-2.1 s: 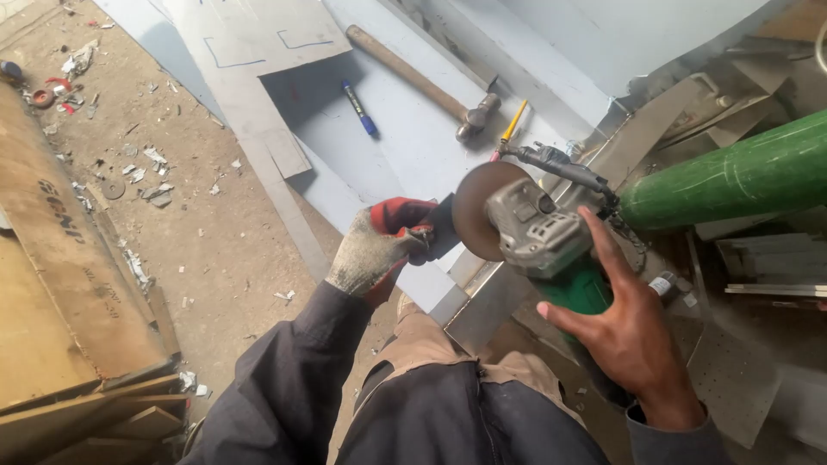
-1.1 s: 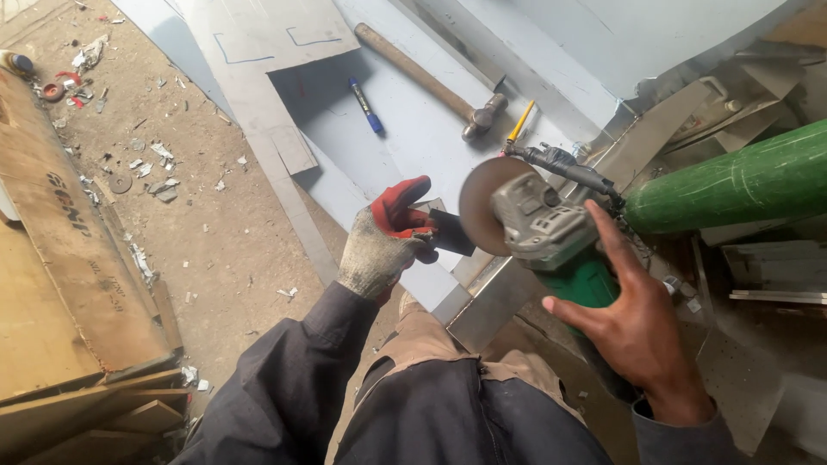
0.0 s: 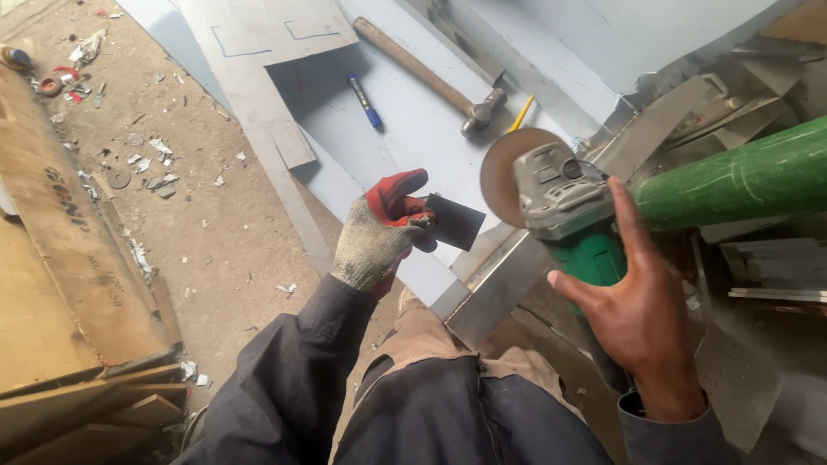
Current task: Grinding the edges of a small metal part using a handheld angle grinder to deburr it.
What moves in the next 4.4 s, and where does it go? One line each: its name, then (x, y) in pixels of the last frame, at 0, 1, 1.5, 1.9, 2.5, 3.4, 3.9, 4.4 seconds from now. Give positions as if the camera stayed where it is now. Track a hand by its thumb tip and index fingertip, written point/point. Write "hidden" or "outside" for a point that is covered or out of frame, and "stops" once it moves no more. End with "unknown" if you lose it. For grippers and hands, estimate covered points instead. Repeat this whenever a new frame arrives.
green angle grinder: (572, 217) (576, 249) (567, 249) (554, 251) (556, 242) (554, 266) (549, 219) (567, 259)
small metal plate with blue mark: (454, 222) (436, 206) (407, 230) (389, 245) (411, 214) (431, 192) (448, 200) (438, 199)
left hand: (426, 219)/(424, 173) (418, 216)/(425, 185) (394, 207)/(403, 217) (367, 247)/(378, 219) (391, 242)/(388, 214) (424, 218)/(399, 221) (430, 208)/(430, 187) (426, 205)/(416, 183)
right hand: (554, 276)/(620, 173) (562, 300)/(612, 209) (552, 302)/(603, 209) (542, 301)/(587, 208) (543, 298)/(594, 200) (545, 316)/(592, 220) (535, 275)/(598, 174) (554, 312)/(608, 219)

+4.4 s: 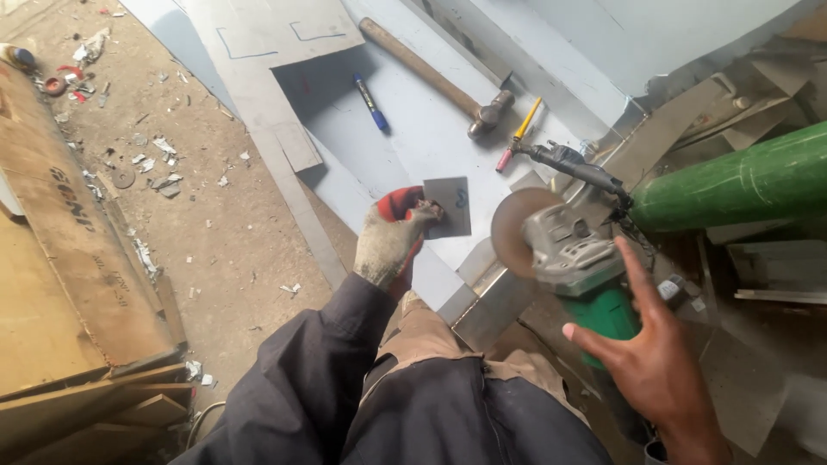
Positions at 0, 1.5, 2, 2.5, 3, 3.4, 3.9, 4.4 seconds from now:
green angle grinder: (580, 270) (587, 286) (658, 284) (662, 272) (645, 252) (616, 222) (613, 255) (597, 244)
small metal plate with blue mark: (447, 207) (433, 181) (530, 182) stops
small plain metal plate: (428, 218) (428, 218) (441, 209) (458, 198) (479, 184) (520, 221) (489, 218) (497, 220)
left hand: (436, 214)/(425, 191) (426, 188)/(412, 178) (465, 193)/(448, 178) (453, 203)/(438, 198) (476, 193)/(485, 186) (498, 254)/(526, 236) (481, 232)/(497, 227) (485, 240)/(516, 235)
right hand: (568, 324)/(623, 230) (579, 334)/(619, 249) (647, 320)/(706, 256) (650, 314)/(707, 249) (636, 296)/(691, 227) (602, 281)/(669, 180) (602, 313)/(657, 215) (588, 304)/(637, 204)

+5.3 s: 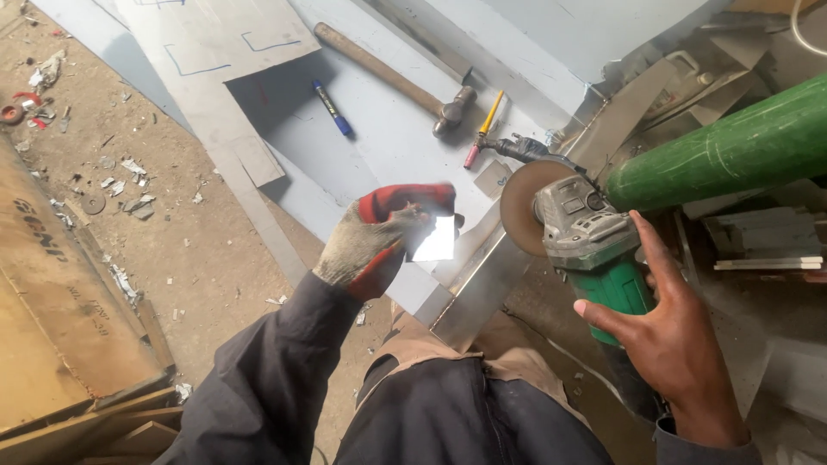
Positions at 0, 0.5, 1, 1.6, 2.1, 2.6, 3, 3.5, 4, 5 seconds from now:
green angle grinder: (592, 248) (585, 243) (560, 230) (568, 273) (555, 232) (579, 273) (560, 233) (567, 277) (564, 229) (557, 262)
small plain metal plate: (434, 238) (441, 234) (457, 233) (435, 218) (462, 233) (441, 218) (461, 236) (432, 199) (453, 209) (446, 196)
left hand: (431, 217)/(451, 195) (427, 213)/(434, 182) (436, 220)/(426, 172) (411, 210)/(413, 180) (451, 230)/(450, 180) (421, 221)/(415, 176) (443, 223)/(448, 179) (417, 203)/(411, 167) (443, 215)/(428, 197) (428, 215)/(416, 194)
right hand: (581, 304)/(634, 207) (573, 301)/(627, 202) (552, 288)/(602, 181) (566, 329)/(597, 227) (553, 297)/(597, 179) (576, 329)/(605, 224) (555, 291)/(595, 185) (563, 330)/(599, 235) (556, 288)/(610, 185) (553, 319)/(589, 218)

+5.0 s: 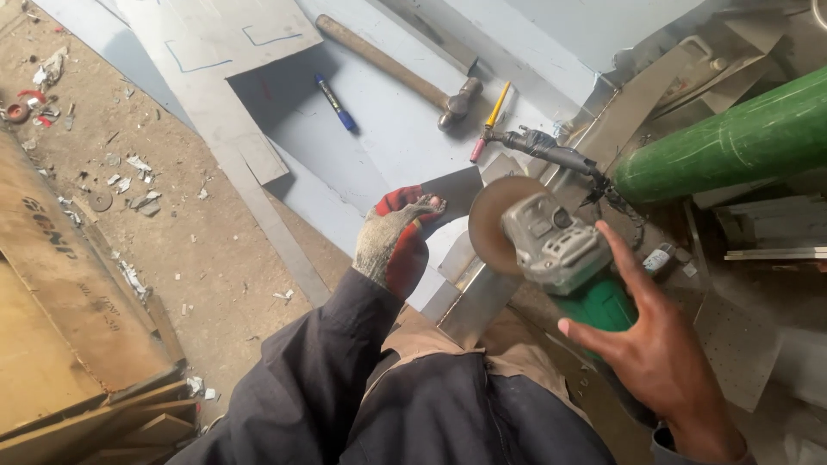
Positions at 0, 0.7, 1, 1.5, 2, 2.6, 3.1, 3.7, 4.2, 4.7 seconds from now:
green angle grinder: (567, 264) (587, 244) (585, 289) (601, 278) (597, 266) (575, 221) (582, 288) (572, 254) (595, 263) (589, 296)
small plain metal plate: (452, 195) (462, 200) (465, 185) (449, 212) (439, 199) (470, 204) (457, 190) stops
left hand: (434, 215)/(421, 193) (458, 212)/(445, 190) (459, 209)/(454, 166) (432, 194)/(431, 195) (430, 219)/(426, 192) (454, 225)/(466, 217) (446, 215)/(446, 195) (447, 214)/(451, 191) (461, 222)/(457, 197) (429, 238)/(448, 202)
right hand: (563, 322)/(600, 218) (581, 299)/(624, 193) (585, 343)/(614, 242) (598, 329)/(639, 239) (592, 317)/(635, 225) (569, 280)/(623, 172) (581, 346)/(617, 243) (563, 312)/(613, 204) (586, 321)/(649, 215) (582, 353)/(632, 246)

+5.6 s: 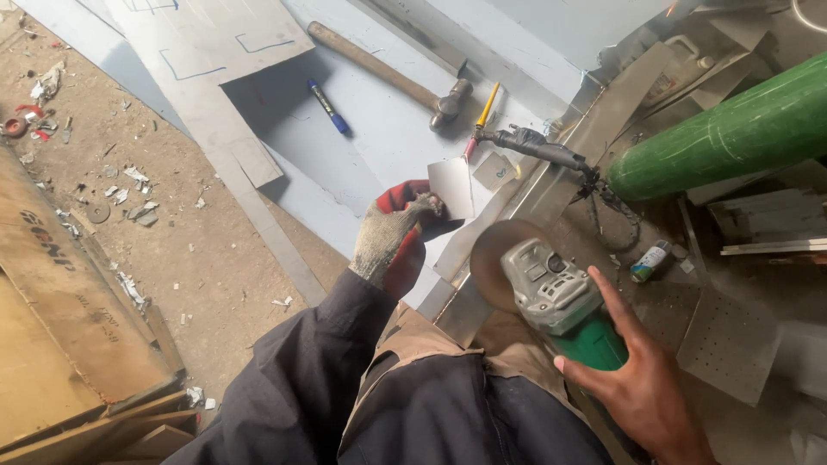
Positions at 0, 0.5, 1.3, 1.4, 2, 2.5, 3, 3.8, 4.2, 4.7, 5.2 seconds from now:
green angle grinder: (560, 306) (593, 273) (571, 275) (565, 273) (562, 271) (559, 262) (546, 226) (573, 231) (566, 255) (594, 235) (595, 278)
small plain metal plate: (451, 190) (438, 181) hidden hidden hidden (391, 214) (444, 227) (459, 227) (451, 220) (470, 228) (460, 224)
left hand: (434, 210)/(449, 195) (430, 194)/(440, 173) (404, 253)/(399, 208) (386, 235)/(402, 197) (379, 237)/(382, 219) (393, 231)/(399, 212) (428, 244)/(431, 244) (428, 250)/(468, 229) (434, 242)/(466, 229) (448, 244)/(462, 238) (421, 249)/(467, 235)
right hand: (559, 360)/(593, 261) (580, 327)/(636, 235) (565, 328)/(610, 235) (558, 328)/(604, 232) (552, 323)/(600, 230) (550, 315)/(599, 217) (540, 286)/(591, 179) (561, 294)/(622, 186) (562, 315)/(606, 210) (582, 301)/(647, 190) (592, 335)/(632, 230)

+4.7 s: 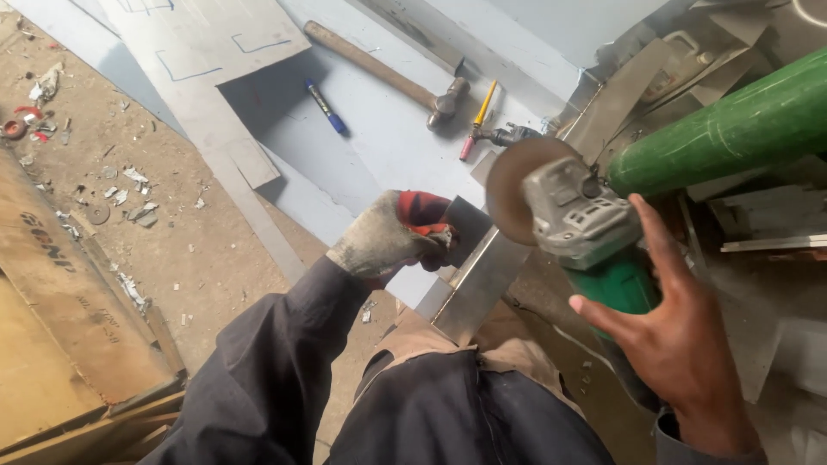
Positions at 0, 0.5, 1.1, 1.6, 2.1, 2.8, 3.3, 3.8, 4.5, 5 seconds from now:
green angle grinder: (587, 236) (589, 279) (587, 272) (619, 285) (612, 271) (586, 286) (617, 277) (596, 255) (562, 213) (568, 253)
small plain metal plate: (464, 230) (453, 226) (460, 219) (461, 230) (458, 220) (465, 214) (458, 221) (441, 205) (462, 218) (449, 204)
left hand: (442, 246)/(456, 239) (415, 251)/(461, 237) (425, 238)/(465, 222) (477, 241)/(485, 189) (465, 253)/(435, 178) (466, 253)/(464, 235) (460, 240)/(454, 173) (441, 235)/(414, 203) (439, 232)/(468, 224) (419, 236)/(459, 218)
right hand: (575, 302)/(639, 190) (585, 336)/(625, 230) (578, 330)/(629, 221) (608, 343)/(659, 243) (603, 332)/(656, 229) (583, 347)/(621, 238) (605, 335)/(661, 232) (589, 313)/(640, 211) (556, 276)/(605, 167) (564, 310)/(606, 207)

